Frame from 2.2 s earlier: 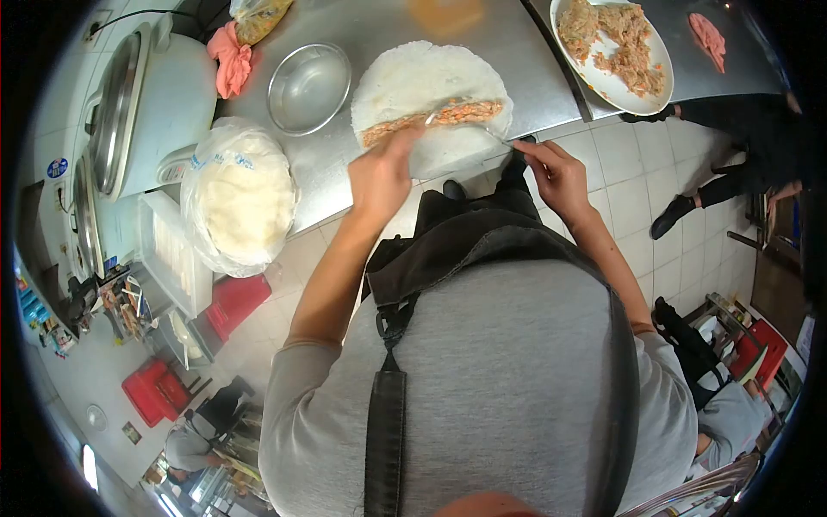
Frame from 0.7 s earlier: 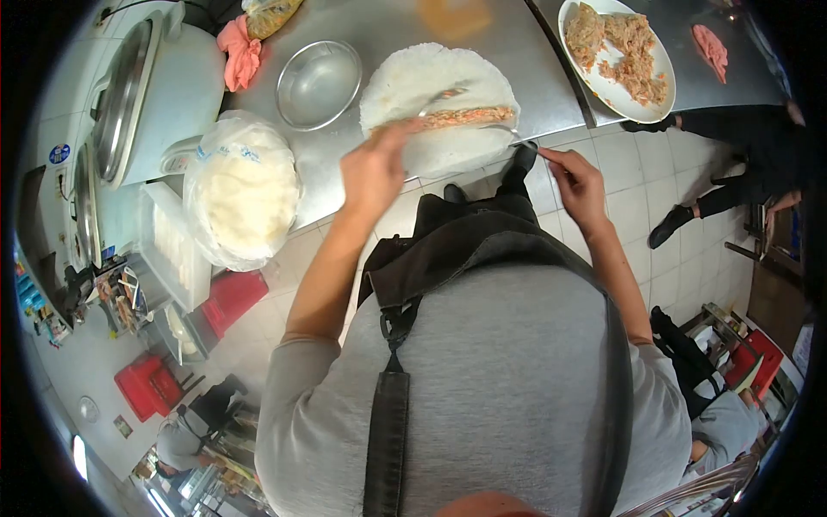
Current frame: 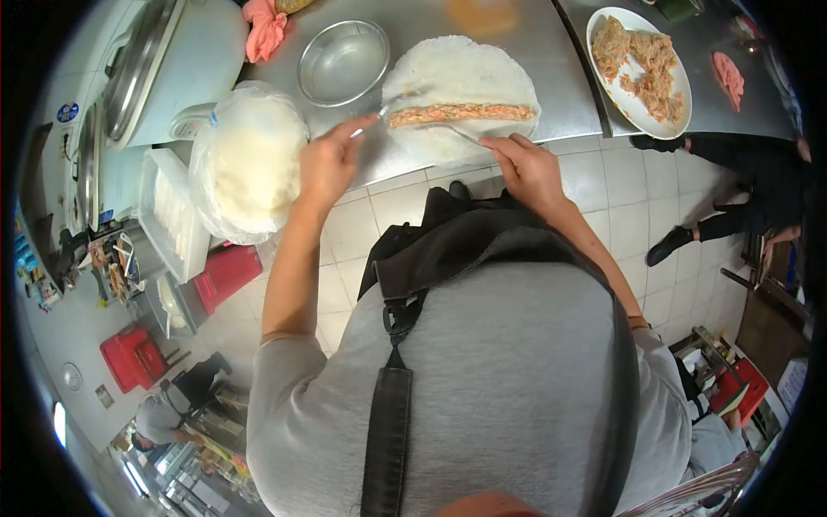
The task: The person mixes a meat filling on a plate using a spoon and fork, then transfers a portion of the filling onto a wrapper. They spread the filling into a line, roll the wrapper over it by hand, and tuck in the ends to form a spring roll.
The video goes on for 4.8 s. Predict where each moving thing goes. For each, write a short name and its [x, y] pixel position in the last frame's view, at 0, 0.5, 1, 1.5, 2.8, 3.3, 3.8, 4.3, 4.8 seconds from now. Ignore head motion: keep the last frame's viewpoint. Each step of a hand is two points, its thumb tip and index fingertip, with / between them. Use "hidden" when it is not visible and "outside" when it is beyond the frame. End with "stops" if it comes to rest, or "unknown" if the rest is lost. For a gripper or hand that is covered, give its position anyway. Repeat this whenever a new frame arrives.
white spring roll wrapper with meat filling: [461, 106] [461, 106] [461, 106] [453, 104] [444, 108] [446, 91] [430, 91] [439, 90] [455, 94]
metal fork: [381, 114] [368, 100] [622, 84] [608, 81] stops
metal spoon: [470, 138] [496, 128] [646, 110] [641, 105] stops
left hand: [359, 135]/[371, 117] [344, 126]/[354, 104] [602, 89]/[612, 85] [421, 152]/[430, 139] [410, 144]/[411, 135] [401, 96]/[396, 90] [472, 123]/[475, 96] [481, 122]/[480, 102] [452, 120]/[451, 94]
right hand: [499, 150]/[486, 137] [527, 150]/[516, 133] [655, 139]/[656, 126] [525, 171]/[514, 154] [514, 128]/[507, 119] [495, 80]/[503, 74] [469, 64]/[449, 53] [465, 56]/[446, 52] [457, 58]/[439, 53]

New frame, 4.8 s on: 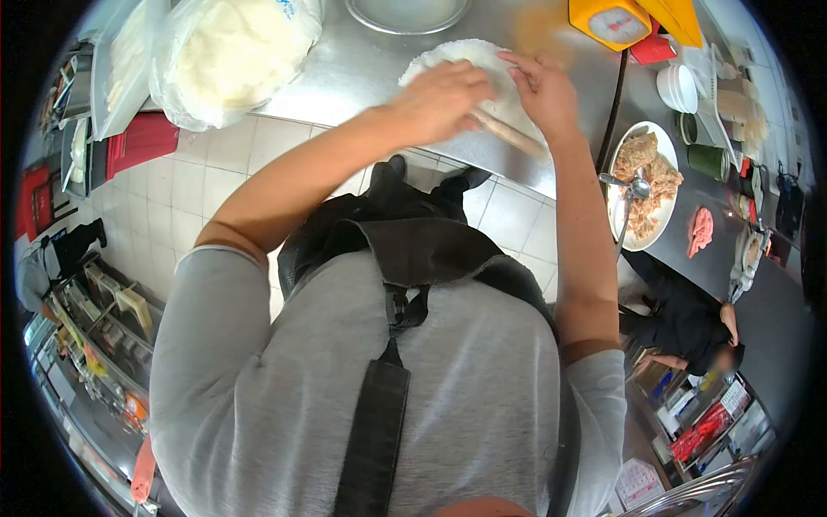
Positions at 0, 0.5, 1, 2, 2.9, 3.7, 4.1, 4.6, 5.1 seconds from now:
white spring roll wrapper with meat filling: [491, 101] [479, 101] [489, 108] [467, 100] [473, 114] [470, 123] [481, 130] [457, 105] [480, 116]
left hand: [470, 121]/[489, 99] [439, 114]/[456, 95] [465, 126]/[478, 110] [499, 149]/[511, 135] [432, 118]/[447, 98] [451, 130]/[465, 114] [471, 140]/[484, 124] [485, 152]/[502, 136] [464, 134]/[482, 117]
right hand: [512, 70]/[500, 53] [487, 59]/[475, 45] [486, 58]/[477, 46] [502, 66]/[485, 49] [486, 69]/[470, 50] [468, 72]/[448, 56] [467, 73]/[448, 56] [466, 71]/[448, 58] [503, 117]/[502, 80]

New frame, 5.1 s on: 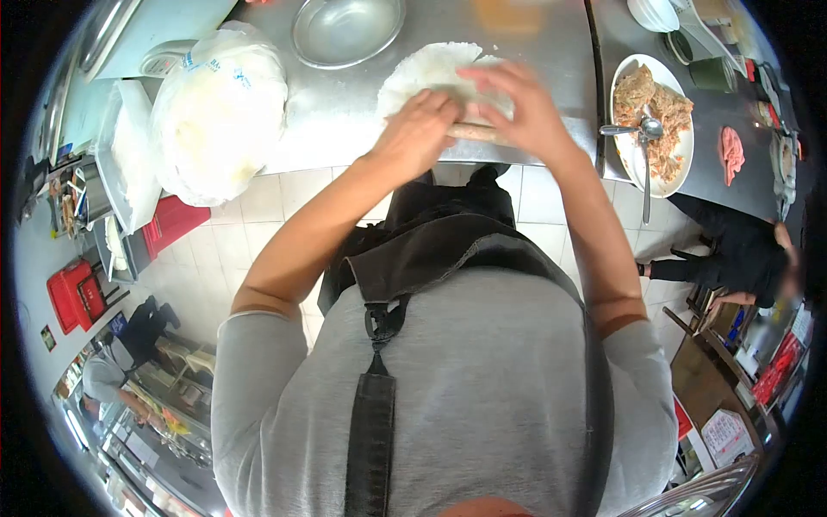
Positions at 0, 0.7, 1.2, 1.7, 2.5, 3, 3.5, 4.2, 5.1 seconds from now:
white spring roll wrapper with meat filling: [463, 110] [459, 109] [452, 101] [455, 101] [471, 86] [475, 82] [479, 82] [473, 89] [470, 83]
left hand: [451, 134]/[459, 112] [427, 129]/[431, 107] [440, 119]/[459, 77] [439, 125]/[456, 75] [449, 114]/[472, 61] [454, 102]/[474, 51] [462, 53]/[474, 37] [476, 49]/[481, 46] [323, 2]/outside
right hand: [475, 106]/[460, 71] [495, 139]/[496, 117] [474, 123]/[468, 103] [472, 131]/[460, 111] [478, 121]/[472, 99] [481, 107]/[476, 91] [471, 121]/[471, 90] stops

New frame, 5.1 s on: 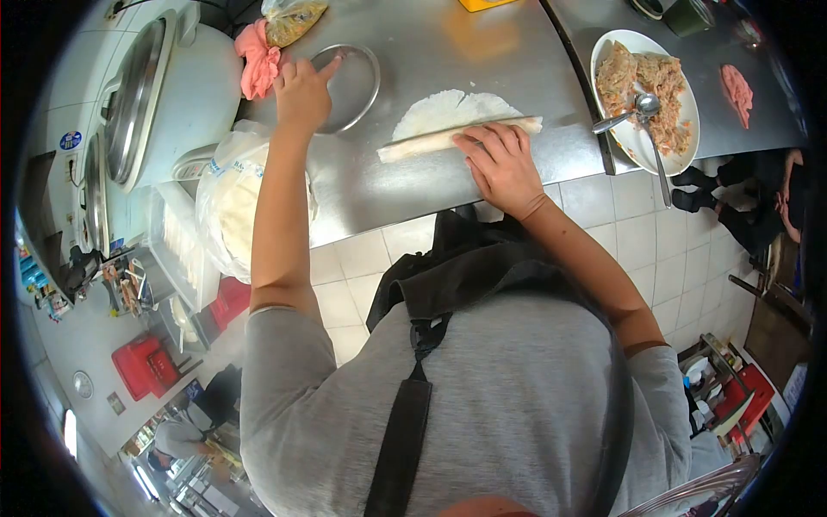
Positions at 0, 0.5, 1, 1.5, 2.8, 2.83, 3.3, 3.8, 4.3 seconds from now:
white spring roll wrapper with meat filling: [456, 129] [456, 126] [468, 123] [464, 125] [461, 128] [462, 128] [461, 127] [461, 127] [476, 122]
left hand: [310, 90]/[339, 61] [277, 51]/[298, 50] [448, 109]/[482, 106] [428, 103]/[476, 90] [410, 102]/[471, 104] [411, 94]/[473, 96] [310, 56]/[342, 28] [285, 36]/[316, 17] [456, 116]/[502, 112]

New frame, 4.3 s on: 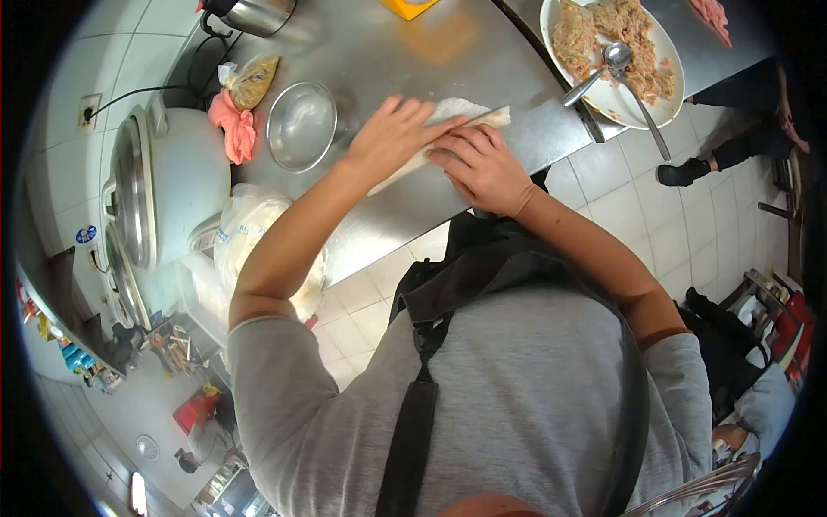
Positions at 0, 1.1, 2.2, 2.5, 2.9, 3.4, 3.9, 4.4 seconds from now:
white spring roll wrapper with meat filling: [442, 132] [442, 133] [429, 146] [428, 146] [428, 142] [424, 134] [415, 124] [415, 111]
left hand: [423, 131]/[466, 113] [410, 132]/[463, 116] [337, 190]/[368, 157] [354, 160]/[388, 127] [412, 171]/[413, 149] [412, 149]/[381, 101] [412, 133]/[377, 84] [404, 121]/[369, 70]
right hand: [454, 171]/[434, 150] [454, 170]/[433, 152] [452, 169]/[430, 151] [451, 169]/[430, 152] [452, 156]/[439, 145] [439, 135]/[435, 131] [428, 124]/[420, 117] [421, 106]/[412, 104]

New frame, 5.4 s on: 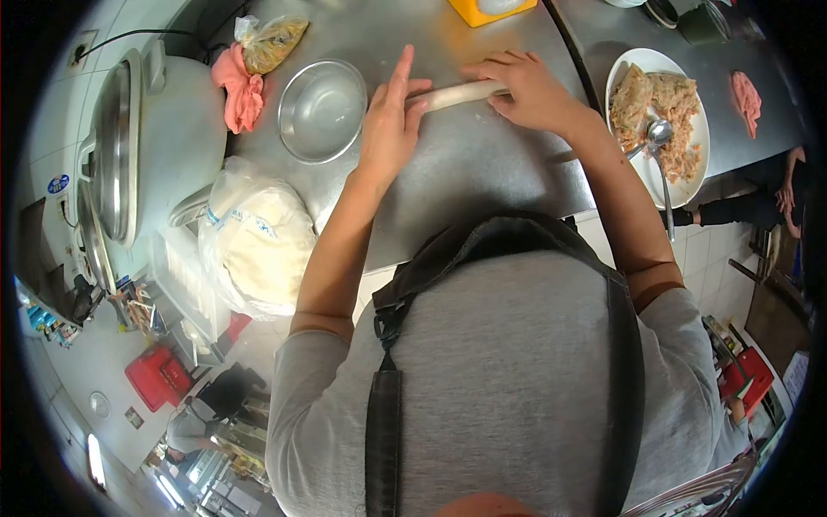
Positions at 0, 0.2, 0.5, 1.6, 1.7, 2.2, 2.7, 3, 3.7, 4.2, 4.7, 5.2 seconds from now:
white spring roll wrapper with meat filling: [457, 94] [459, 91] [486, 86] [461, 145] [463, 144] [453, 140] [449, 160] [459, 160] [466, 200] [465, 191] [487, 152] [527, 103]
left hand: [430, 108]/[408, 45] [429, 112]/[419, 47] [454, 127]/[407, 43] [449, 164]/[452, 149] [451, 159]/[457, 147] [431, 197]/[461, 166] [439, 163]/[421, 149] [445, 186]/[454, 164] [443, 199]/[460, 184] [427, 192]/[456, 187] [410, 166]/[467, 158] [495, 168]/[479, 74]
right hand: [498, 95]/[466, 68] [503, 88]/[471, 61] [521, 75]/outside [419, 180]/[419, 146] [420, 179]/[419, 146] [408, 171]/[423, 148] [408, 186]/[409, 163] [415, 182]/[424, 162] [419, 231]/[414, 206] [426, 227]/[414, 197] [441, 194]/[451, 173] [504, 78]/[491, 40]

